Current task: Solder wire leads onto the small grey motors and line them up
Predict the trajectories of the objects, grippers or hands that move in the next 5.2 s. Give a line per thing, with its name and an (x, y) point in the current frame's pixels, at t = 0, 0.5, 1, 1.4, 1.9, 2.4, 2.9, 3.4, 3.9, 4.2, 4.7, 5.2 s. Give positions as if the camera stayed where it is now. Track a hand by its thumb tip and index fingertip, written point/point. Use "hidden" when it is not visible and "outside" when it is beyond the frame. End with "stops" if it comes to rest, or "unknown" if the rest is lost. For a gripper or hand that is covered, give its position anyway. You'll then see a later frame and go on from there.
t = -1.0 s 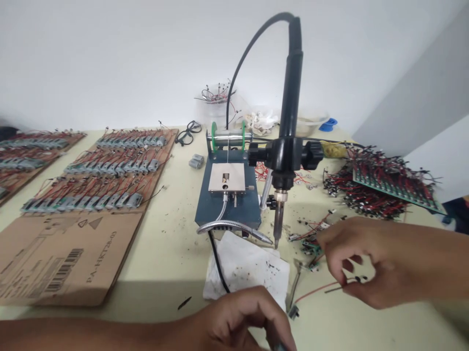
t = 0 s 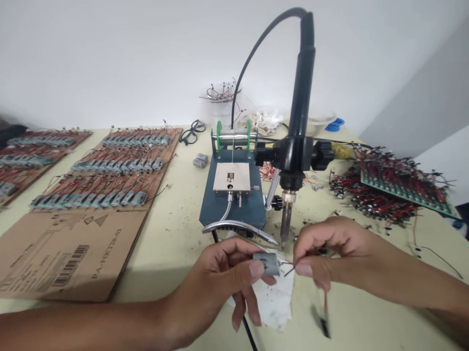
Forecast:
small grey motor: (266, 264) (266, 261) (265, 260) (264, 256) stops
red and black wire lead with small circuit board: (325, 300) (343, 285) (331, 246) (332, 242) (333, 239) (333, 237) (334, 238) (336, 241) stops
left hand: (269, 260)/(266, 263) (273, 265)/(256, 263) (271, 262)/(260, 262) (268, 258)/(257, 259) (268, 254)/(257, 257) (267, 248)/(252, 253) (270, 262)/(252, 257) (271, 261)/(251, 256) (271, 258)/(252, 255) (268, 257)/(253, 256) (266, 252)/(251, 258) (270, 257)/(251, 260)
right hand: (294, 281)/(299, 278) (290, 254)/(294, 258) (291, 253)/(295, 259) (288, 252)/(296, 258) (289, 246)/(298, 255) (288, 241)/(297, 254) (289, 245)/(300, 255) (292, 248)/(302, 257) (291, 246)/(299, 255) (290, 249)/(300, 256) stops

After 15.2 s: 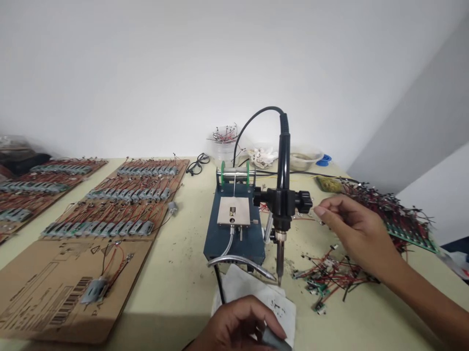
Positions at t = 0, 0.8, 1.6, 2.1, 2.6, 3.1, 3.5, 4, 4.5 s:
small grey motor: (274, 340) (275, 332) (264, 292) (263, 289) (263, 289) (263, 291) (263, 291) (262, 288) (264, 286)
short red wire lead: (311, 209) hidden (301, 276) stops
left hand: outside/(269, 338) (276, 328)/(266, 319) (270, 291)/(262, 296) (270, 289)/(263, 296) (275, 278)/(276, 283) (270, 291)/(265, 299) (270, 289)/(265, 298) (268, 286)/(265, 298) (264, 287)/(265, 294)
right hand: (316, 207)/(317, 214) (292, 257)/(294, 268) (285, 277)/(287, 289) (285, 274)/(287, 287) (285, 275)/(286, 287) (284, 276)/(286, 286) (285, 277)/(287, 287) (285, 274)/(288, 287) (288, 277)/(289, 283)

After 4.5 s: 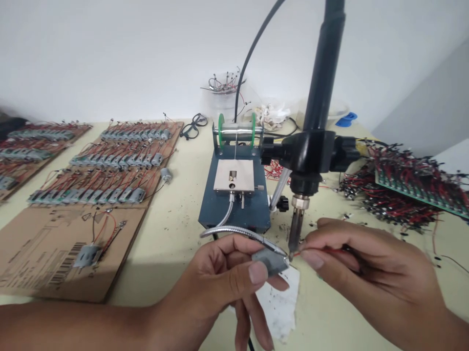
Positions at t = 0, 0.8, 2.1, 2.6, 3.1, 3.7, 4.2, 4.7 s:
small grey motor: (270, 261) (268, 262) (270, 265) (269, 266) (270, 266) (270, 267) (281, 319) outside
short red wire lead: (320, 250) (322, 249) (316, 249) (315, 251) (315, 252) (315, 254) (322, 303) hidden
left hand: (271, 264)/(269, 268) (271, 257)/(269, 266) (271, 264)/(273, 271) (272, 263)/(271, 268) (272, 265)/(271, 269) (273, 265)/(272, 266) (298, 344)/(265, 311) outside
right hand: (299, 251)/(299, 257) (301, 250)/(305, 259) (301, 254)/(304, 259) (301, 256)/(305, 261) (300, 256)/(305, 262) (300, 259)/(303, 264) (330, 236)/(352, 261) (359, 253)/(353, 249)

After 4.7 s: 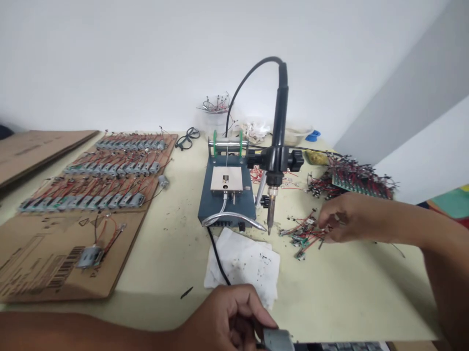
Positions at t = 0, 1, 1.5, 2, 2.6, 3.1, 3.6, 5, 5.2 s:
small grey motor: (277, 340) (278, 336) (277, 335) (276, 333) (263, 291) (255, 256) (257, 250) (254, 243) (253, 240)
short red wire lead: hidden hidden hidden hidden (289, 314) (282, 258) hidden hidden hidden
red and black wire lead with small circuit board: hidden hidden hidden (298, 190) (307, 180) (331, 261) (299, 240) (306, 231) (308, 227)
left hand: outside/(264, 335) outside/(265, 333) outside/(271, 338) outside/(263, 333) (268, 279)/(261, 286) (255, 247)/(253, 253) (259, 245)/(250, 248) (260, 242)/(247, 245) (258, 241)/(247, 239)
right hand: (323, 237)/(320, 235) (309, 207)/(307, 214) (317, 213)/(305, 215) (315, 191)/(312, 198) (333, 173)/(332, 173) (303, 239)/(306, 251) (282, 257)/(284, 262) (277, 241)/(277, 246) (276, 236)/(278, 240)

